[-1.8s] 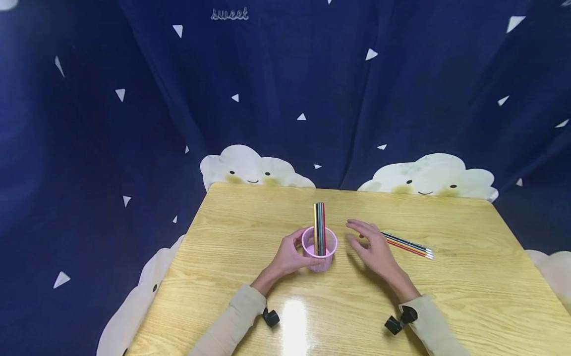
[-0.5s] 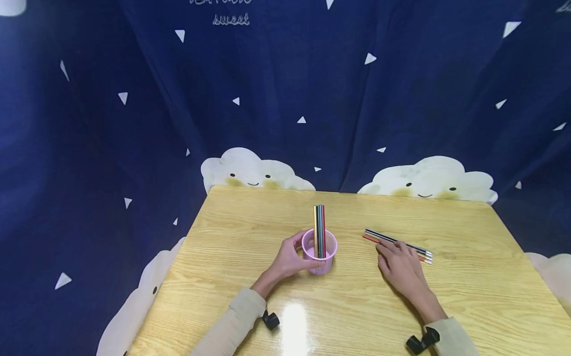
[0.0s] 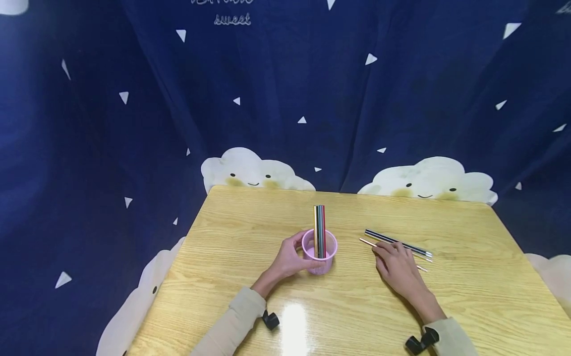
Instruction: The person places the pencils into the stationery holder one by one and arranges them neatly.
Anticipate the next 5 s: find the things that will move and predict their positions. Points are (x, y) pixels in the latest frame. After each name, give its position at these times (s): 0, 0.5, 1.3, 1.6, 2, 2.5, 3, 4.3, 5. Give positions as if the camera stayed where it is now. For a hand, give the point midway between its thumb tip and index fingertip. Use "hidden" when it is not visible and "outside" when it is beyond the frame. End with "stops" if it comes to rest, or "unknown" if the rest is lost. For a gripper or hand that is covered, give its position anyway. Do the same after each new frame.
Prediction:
red pencil: (393, 255) (392, 261) (377, 260) (373, 260) (366, 253) (361, 234) (350, 218) (318, 235) (316, 233)
right hand: (377, 252) (375, 252) (369, 250) (366, 246) (362, 240) (362, 223) (354, 210) (320, 227) (325, 231)

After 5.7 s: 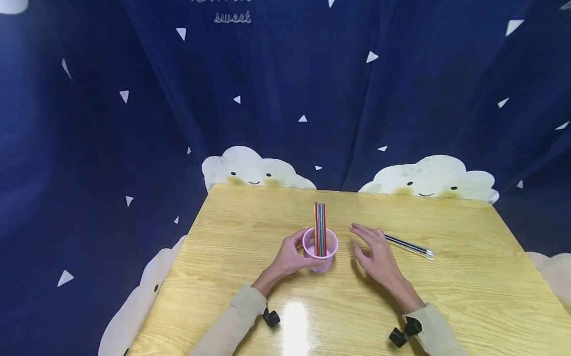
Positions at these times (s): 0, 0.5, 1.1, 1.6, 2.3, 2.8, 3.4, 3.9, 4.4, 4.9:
yellow pencil: (400, 245) (400, 245) (399, 246) (395, 251) (392, 258) (384, 256) (376, 253) (365, 241) (358, 228) (347, 207)
right hand: (354, 237) (369, 245) (377, 248) (375, 248) (376, 250) (373, 247) (368, 239) (364, 228) (360, 212) (351, 196)

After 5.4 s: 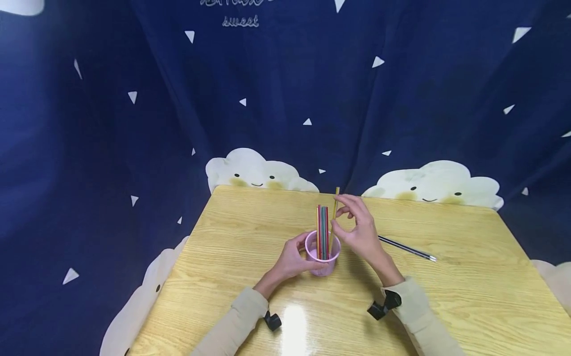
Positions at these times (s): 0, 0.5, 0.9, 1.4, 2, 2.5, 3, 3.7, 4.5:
yellow pencil: (334, 222) (327, 234) stops
dark blue pencil: (402, 247) (402, 247) (402, 247) (402, 247) (402, 247) (402, 247) (402, 246) (396, 251) (386, 259)
right hand: (336, 210) (329, 222) (326, 227) (330, 231) (361, 239) (382, 246) (386, 249) (380, 251) (376, 253)

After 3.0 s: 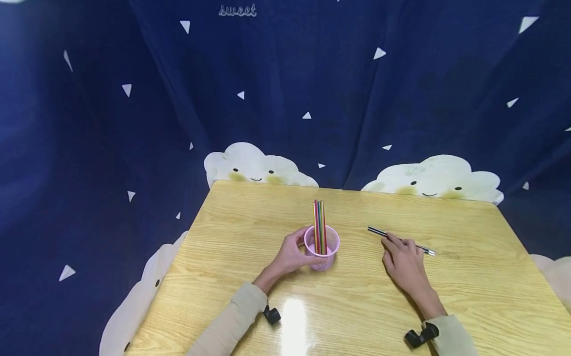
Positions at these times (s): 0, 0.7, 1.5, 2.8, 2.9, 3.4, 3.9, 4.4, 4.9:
dark blue pencil: (401, 242) (395, 248) (385, 255) (366, 244) (365, 241) (360, 227) (352, 210) (336, 215) (330, 227)
right hand: (386, 244) (379, 246) (375, 249) (366, 231) (367, 229) (362, 217) (355, 201) (339, 207) (331, 218)

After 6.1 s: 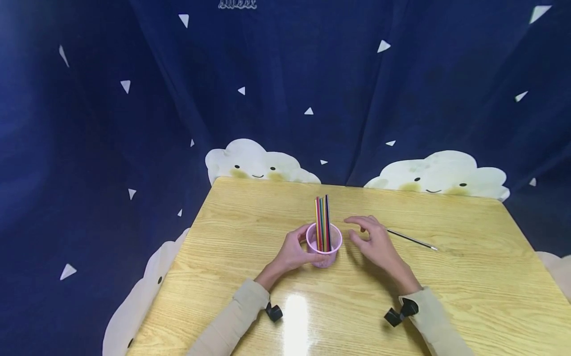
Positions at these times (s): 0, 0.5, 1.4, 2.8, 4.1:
black pencil: (404, 236) (404, 236) (403, 237) (383, 243) (345, 212)
right hand: (350, 226) (369, 235) (387, 236) (378, 237) (350, 202)

